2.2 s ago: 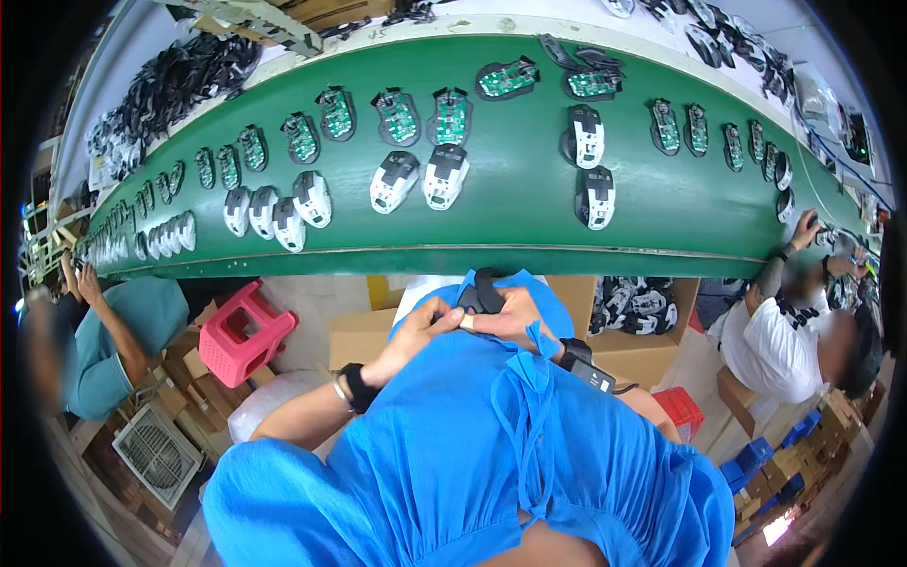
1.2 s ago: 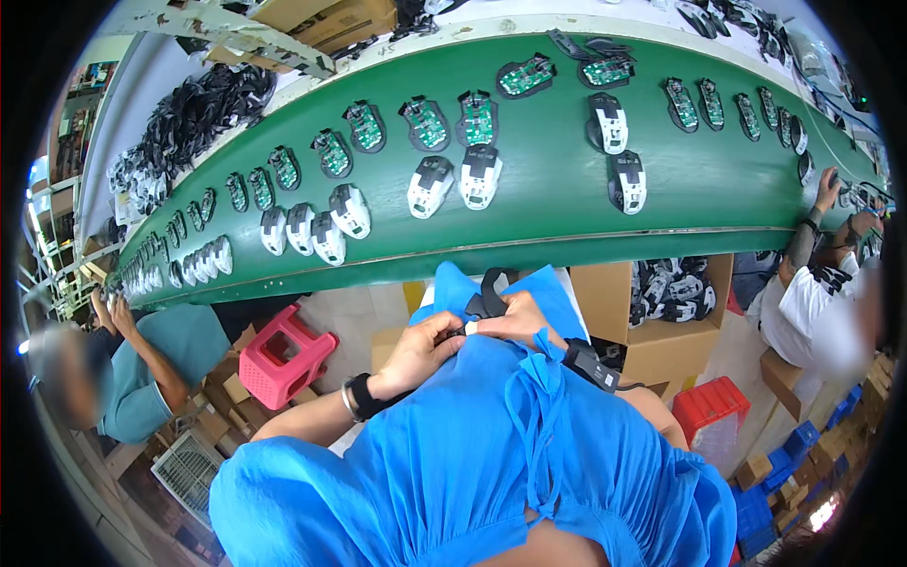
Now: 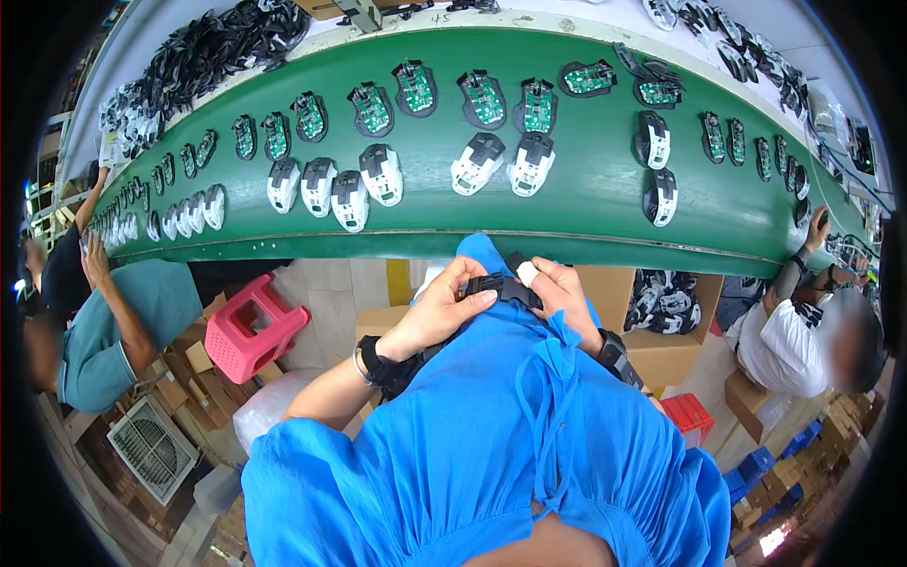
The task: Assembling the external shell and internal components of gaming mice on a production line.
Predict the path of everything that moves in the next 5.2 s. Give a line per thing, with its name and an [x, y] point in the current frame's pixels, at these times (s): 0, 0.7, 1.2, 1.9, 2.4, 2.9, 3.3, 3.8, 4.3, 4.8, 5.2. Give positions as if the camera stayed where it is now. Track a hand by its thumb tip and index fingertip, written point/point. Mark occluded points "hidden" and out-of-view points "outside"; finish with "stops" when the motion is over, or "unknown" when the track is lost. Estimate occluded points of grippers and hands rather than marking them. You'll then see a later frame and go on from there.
white and black mouse shell: [660, 197] [660, 197] [660, 197] [660, 197] [660, 197] [660, 197] [681, 178] [635, 68] outside stops
white and black mouse shell: [653, 140] [653, 140] [653, 140] [653, 140] [653, 140] [653, 140] [653, 140] [635, 48] outside hidden hidden
white and black mouse shell: [531, 164] [531, 164] [531, 164] [531, 164] [531, 164] [531, 164] [531, 164] [526, 167] [506, 209] [470, 200] [458, 176]
white and black mouse shell: [478, 163] [478, 163] [478, 163] [478, 163] [478, 163] [478, 163] [478, 163] [478, 163] [478, 163] [447, 156] [447, 146]
bunch of black side panels: [653, 69] [653, 69] [653, 69] [653, 69] [653, 69] [653, 69] [653, 69] [653, 69] [648, 72] [665, 71] [635, 75]
left hand: [494, 295]/[487, 278] [485, 325]/[492, 267] [468, 310]/[465, 276] [466, 311]/[460, 241] [405, 316]/[423, 287] [354, 309]/[362, 314] [501, 188]/[494, 160] [532, 188]/[530, 150] [494, 227]/[508, 188] [458, 226]/[463, 174] [456, 202]/[455, 150]
right hand: [524, 271]/[513, 284] [516, 272]/[504, 282] [507, 259]/[500, 275] [468, 271]/[464, 279] [523, 321]/[509, 337] [661, 219]/[691, 204] [666, 175]/[699, 174] [627, 63]/[651, 51] [641, 79]/[657, 57] [664, 81]/[672, 70] [638, 86]/[639, 68]

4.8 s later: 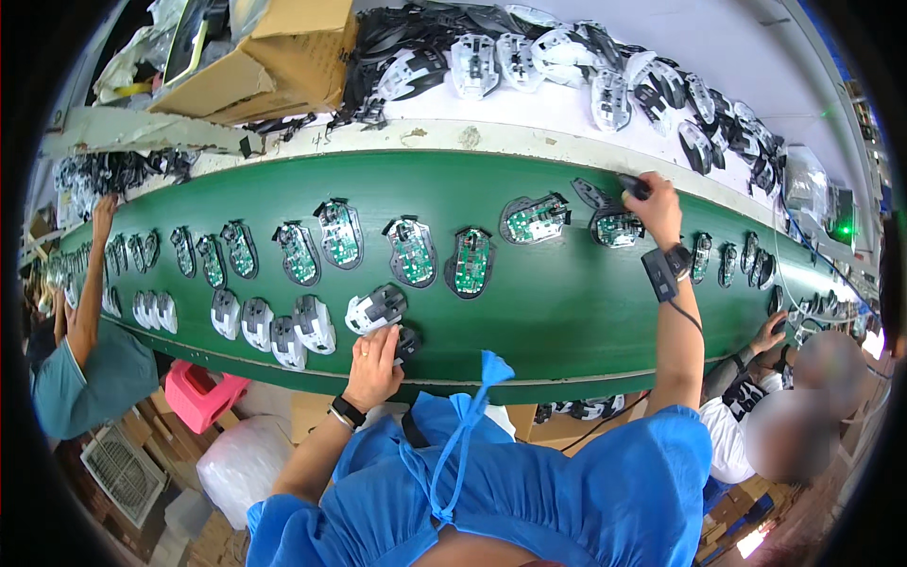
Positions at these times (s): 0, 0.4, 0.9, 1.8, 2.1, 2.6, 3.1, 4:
white and black mouse shell: [401, 343] [387, 322] [386, 322] [254, 372] [201, 333] [190, 305] [189, 307] [136, 288]
white and black mouse shell: [376, 308] [374, 298] [377, 312] [250, 364] [198, 325] [186, 303] [181, 308] [136, 309]
white and black mouse shell: [315, 323] [315, 323] [315, 323] [328, 316] [338, 308] [293, 312] [243, 305] [193, 300]
white and black mouse shell: [288, 343] [288, 343] [288, 343] [288, 343] [288, 343] [273, 320] [222, 311] hidden
white and black mouse shell: [256, 323] [256, 323] [256, 323] [256, 323] [256, 323] [258, 326] [213, 316] [158, 279]
white and black mouse shell: [225, 313] [225, 313] [225, 313] [225, 313] [225, 313] [225, 313] [208, 300] [148, 300]
white and black mouse shell: [166, 312] [166, 312] [166, 312] [166, 312] [166, 312] [166, 312] [164, 307] [129, 322]
white and black mouse shell: [152, 309] [152, 309] [152, 309] [152, 309] [152, 309] [152, 309] [151, 306] [124, 305]
white and black mouse shell: hidden hidden [138, 313] [138, 313] [138, 313] [138, 313] [138, 308] [115, 292]
bunch of black side panels: [632, 186] [595, 192] [454, 82] hidden hidden hidden hidden hidden
left hand: [391, 366]/[393, 325] [388, 349]/[383, 302] [400, 342]/[372, 294] [281, 381]/[240, 351] [216, 337]/[193, 313] [208, 309]/[177, 289] [224, 321]/[214, 297] [194, 400]/[198, 385]
right hand: [629, 196]/[641, 180] [596, 201]/[603, 178] [452, 62]/[450, 70] [348, 330]/[346, 296] [356, 323]/[361, 296] [291, 334]/[295, 308] [237, 327]/[235, 301] unknown

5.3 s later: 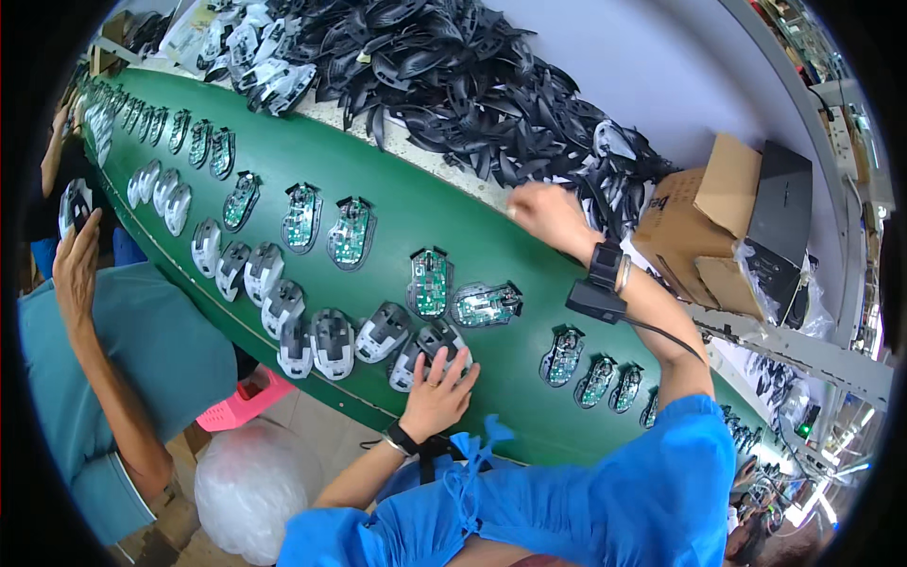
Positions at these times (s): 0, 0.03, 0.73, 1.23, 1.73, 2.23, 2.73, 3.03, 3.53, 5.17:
white and black mouse shell: [442, 374] [439, 372] [443, 381] [486, 411] [483, 433] [505, 438] [532, 462] [514, 455] outside [535, 445]
white and black mouse shell: [449, 344] [449, 344] [449, 344] [449, 344] [449, 344] [449, 344] [449, 344] [449, 344] [449, 344] [481, 372]
black side panel: hidden hidden [587, 134] [545, 433] [512, 444] [535, 467] [558, 490] [542, 488] hidden hidden
left hand: [464, 393]/[478, 368] [460, 393]/[475, 369] [456, 395]/[429, 369] [483, 399]/[486, 378] [485, 430]/[489, 390] [520, 502]/[496, 420] [516, 529]/[526, 449] [499, 516]/[512, 446] outside [450, 405]/[480, 402]
right hand: [517, 212]/[515, 203] [523, 194]/[522, 183] [580, 143]/[579, 134] [548, 449]/[555, 439] [515, 458]/[523, 439] [528, 485]/[540, 465] [531, 519]/[541, 477] [514, 515]/[516, 479] outside [522, 396]/[520, 377]

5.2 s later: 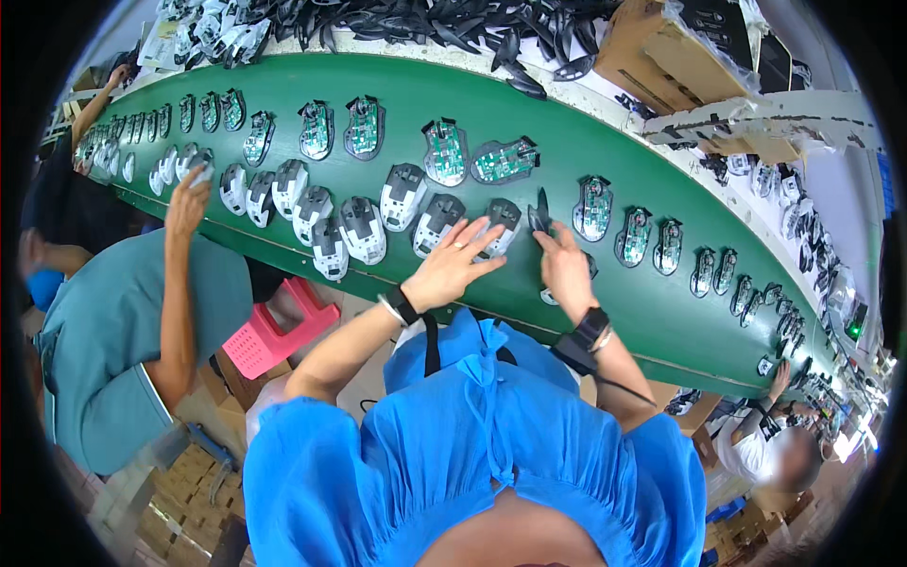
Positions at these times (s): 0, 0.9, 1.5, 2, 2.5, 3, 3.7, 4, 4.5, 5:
white and black mouse shell: [497, 227] [468, 222] [466, 225] [478, 211] [476, 402] [376, 215] [275, 285] [331, 280] [319, 335] [314, 362]
black side panel: [540, 215] [521, 224] [479, 241] [510, 231] hidden hidden hidden hidden hidden hidden
black side panel: hidden hidden hidden hidden hidden hidden [587, 122] [544, 151] [496, 185] [471, 204]
left hand: [474, 267]/[502, 258] [453, 213]/[452, 207] [448, 229]/[443, 206] [480, 287]/[454, 197] [464, 432]/[472, 362] [352, 202]/[383, 180] [270, 304]/[287, 237] [319, 315]/[337, 269] [327, 406]/[340, 400] [312, 387]/[321, 355]
right hand: [548, 256]/[542, 236] [522, 237]/[522, 247] [471, 258]/[464, 225] [507, 254]/[500, 215] [482, 459]/[443, 379] [389, 41]/[380, 20] [621, 118]/[607, 111] [678, 141]/[641, 115] [591, 434]/[597, 429] [483, 231]/[477, 206]

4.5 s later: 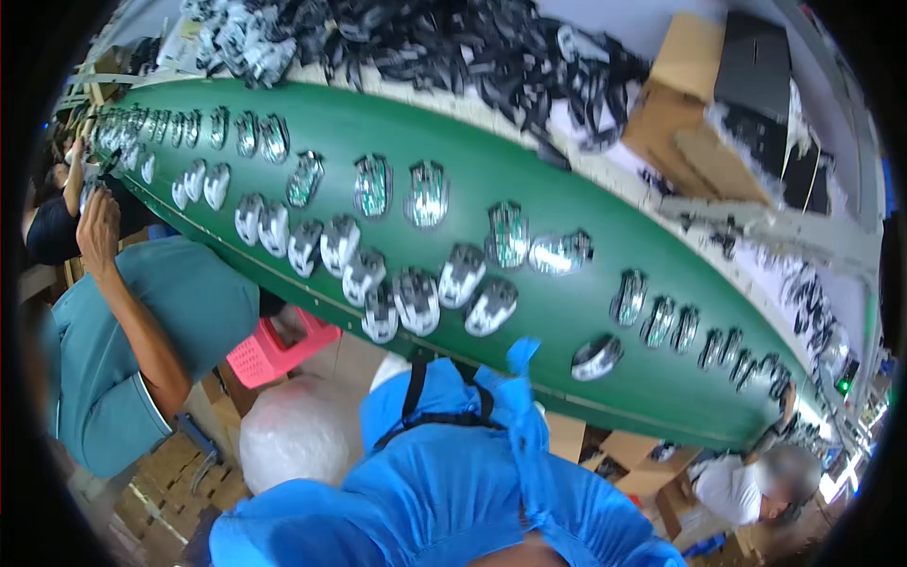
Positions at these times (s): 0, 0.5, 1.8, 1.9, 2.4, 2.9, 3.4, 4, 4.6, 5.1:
white and black mouse shell: [361, 396] [345, 409] [385, 317] [401, 321] [447, 353] [416, 359] [439, 391] [493, 410] [576, 351] [579, 364]
white and black mouse shell: [490, 306] [490, 306] [490, 306] [490, 306] [490, 306] [490, 306] [490, 306] [490, 306] [502, 316] [468, 309]
black side panel: [554, 314] [522, 309] [479, 275] [481, 286] [479, 325] [453, 324] hidden hidden hidden hidden
left hand: [354, 446]/[364, 440] [346, 431]/[353, 401] [380, 304]/[396, 277] [376, 297]/[397, 270] [401, 299]/[455, 262] [441, 329]/[431, 270] [471, 405]/[462, 327] [484, 436]/[477, 393] [511, 335]/[502, 285] [471, 330]/[463, 285]
right hand: [593, 473]/[598, 470] [530, 331]/[528, 311] [487, 298]/[481, 288] [491, 300]/[497, 282] [488, 343]/[508, 336] [462, 349]/[481, 347] [467, 400]/[464, 324] [492, 430]/[496, 384] [579, 351]/[607, 331] [534, 168]/[520, 153]

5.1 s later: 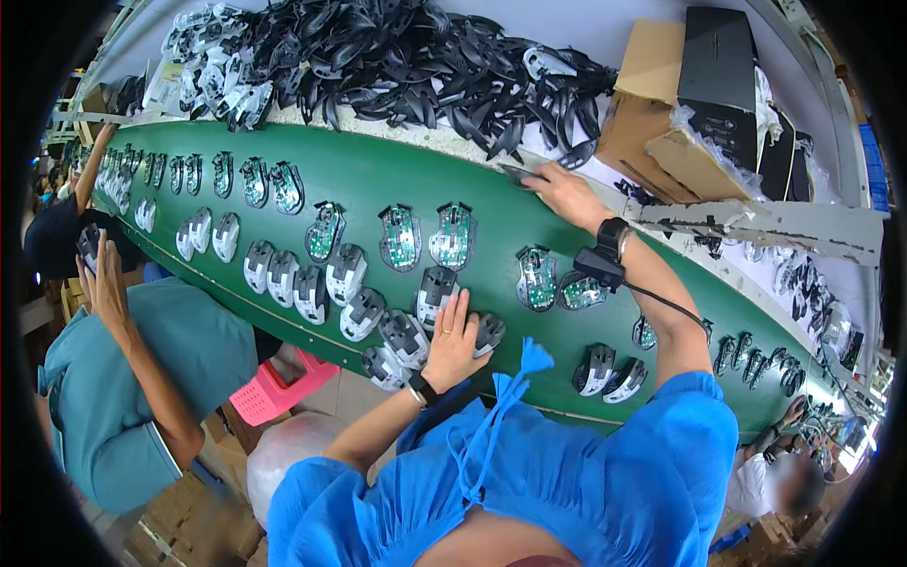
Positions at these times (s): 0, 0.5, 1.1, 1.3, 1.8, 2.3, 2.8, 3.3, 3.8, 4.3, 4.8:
white and black mouse shell: [435, 295] [435, 295] [435, 295] [435, 295] [435, 295] [435, 295] [435, 295] [435, 295] [446, 303] [407, 278] [407, 278]
white and black mouse shell: [405, 337] [405, 337] [405, 337] [405, 337] [405, 337] [405, 337] [405, 337] [405, 337] [418, 347] [375, 309] [375, 309]
white and black mouse shell: [485, 335] [552, 392] [514, 365] [511, 358] [531, 335] [516, 366] [510, 466] [535, 364] [561, 355] stops
white and black mouse shell: [384, 367] [384, 367] [384, 367] [384, 367] [384, 367] [384, 367] [384, 367] [374, 362] [379, 351] [333, 313] [328, 323]
white and black mouse shell: [363, 313] [363, 313] [363, 313] [363, 313] [363, 313] [363, 313] [363, 313] [363, 313] [364, 324] [330, 279] [330, 278]
white and black mouse shell: [344, 274] [344, 274] [344, 274] [344, 274] [344, 274] [344, 274] [344, 274] [344, 274] [352, 282] [322, 238] [322, 238]
black side panel: [519, 174] [556, 318] [537, 354] [535, 350] [560, 328] [541, 369] hidden hidden hidden hidden hidden
left hand: [488, 353]/[479, 312] [537, 402]/[558, 346] [517, 340]/[493, 304] [523, 340]/[495, 295] [539, 372]/[520, 283] [513, 399]/[516, 318] [516, 479]/[528, 409] [381, 357]/[336, 354] [401, 366]/[373, 323] [351, 329]/[336, 289] [391, 327]/[357, 296]
right hand: [541, 194]/[527, 180] [555, 328]/[561, 325] [537, 370]/[552, 361] [532, 359]/[531, 329] [563, 329]/[557, 300] [546, 373]/[537, 335] [527, 487]/[524, 405] [563, 371]/[546, 336] [451, 377]/[430, 325] [456, 210]/[455, 175] [522, 200]/[517, 188]

